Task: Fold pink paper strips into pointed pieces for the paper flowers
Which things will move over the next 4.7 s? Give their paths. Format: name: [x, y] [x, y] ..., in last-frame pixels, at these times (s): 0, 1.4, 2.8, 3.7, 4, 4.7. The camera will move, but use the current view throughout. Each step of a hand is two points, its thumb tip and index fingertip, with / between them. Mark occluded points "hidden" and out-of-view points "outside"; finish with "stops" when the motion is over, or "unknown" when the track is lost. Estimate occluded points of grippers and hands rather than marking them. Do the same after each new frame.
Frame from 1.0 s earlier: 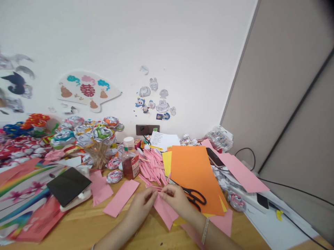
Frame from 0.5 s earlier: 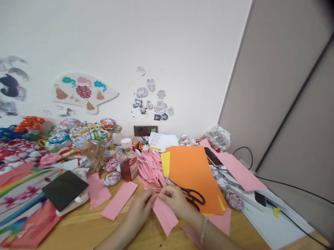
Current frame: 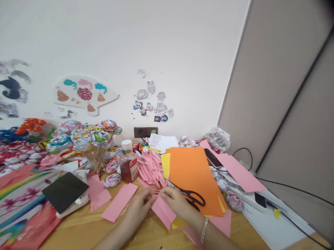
pink paper strip with pointed folded end: [164, 211] [157, 211] [161, 217] [161, 215] [160, 216] [163, 215]
right hand: [162, 194]/[162, 201] [162, 189]/[160, 196] [157, 201]/[160, 200] [160, 196]/[163, 201] [160, 198]/[162, 203] [160, 200]/[159, 204]

